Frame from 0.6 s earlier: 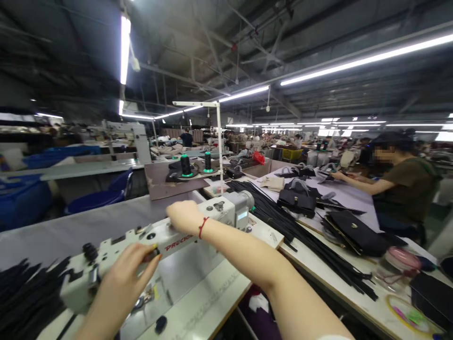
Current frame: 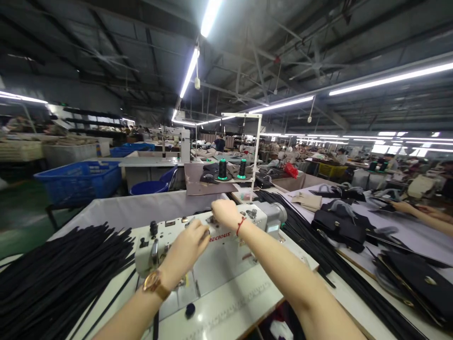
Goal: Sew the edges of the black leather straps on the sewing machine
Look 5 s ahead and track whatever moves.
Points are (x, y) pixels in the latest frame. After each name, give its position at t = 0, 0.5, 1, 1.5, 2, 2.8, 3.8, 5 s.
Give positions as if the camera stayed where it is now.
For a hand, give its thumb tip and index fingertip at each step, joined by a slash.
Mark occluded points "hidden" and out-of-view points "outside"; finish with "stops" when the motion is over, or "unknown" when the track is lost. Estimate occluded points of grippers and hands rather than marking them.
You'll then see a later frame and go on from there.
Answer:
left hand: (205, 240)/(208, 238) (219, 260)/(219, 261) (216, 262)/(216, 262) (216, 263)/(216, 263) (216, 264)/(214, 264) (213, 261)/(212, 262) stops
right hand: (217, 215)/(217, 217) (224, 211)/(224, 213) (219, 215)/(218, 215) (223, 219)/(222, 219) (222, 217)/(222, 219) (229, 221)/(231, 218) (239, 195)/(242, 202) (244, 193)/(246, 196)

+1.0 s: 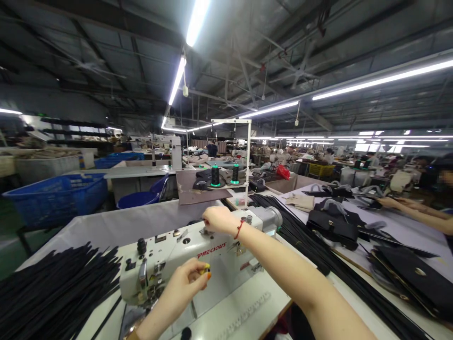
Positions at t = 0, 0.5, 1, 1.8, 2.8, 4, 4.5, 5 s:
small bobbin with black thread: (207, 269) (206, 271) (206, 270) (203, 270) (203, 271) (203, 272) (206, 266) (203, 294)
small dark thread snips: hidden hidden hidden hidden (240, 196) (245, 194) (239, 223) (226, 279)
left hand: (212, 272)/(211, 272) (211, 274)/(211, 273) (211, 274)/(210, 275) (208, 272)/(207, 273) (206, 275)/(206, 274) (205, 274)/(205, 273) (211, 268)/(209, 267) (205, 296)/(207, 277)
right hand: (213, 222)/(212, 222) (217, 226)/(216, 225) (217, 223)/(216, 225) (224, 227)/(226, 224) (233, 199)/(236, 207) (238, 197)/(240, 199) (218, 239)/(220, 235) (216, 282)/(210, 267)

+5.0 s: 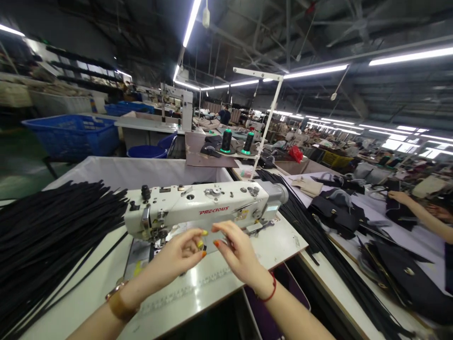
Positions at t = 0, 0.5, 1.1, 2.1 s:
small bobbin with black thread: (203, 247) (187, 267) (184, 266) (201, 276)
small dark thread snips: (229, 242) (214, 260) (206, 258) (231, 268)
left hand: (205, 251)/(208, 234) (189, 270)/(192, 255) (187, 267)/(190, 267) (200, 276)/(203, 266)
right hand: (218, 242)/(213, 227) (201, 267)/(202, 274) (200, 260)/(199, 264) (221, 262)/(219, 269)

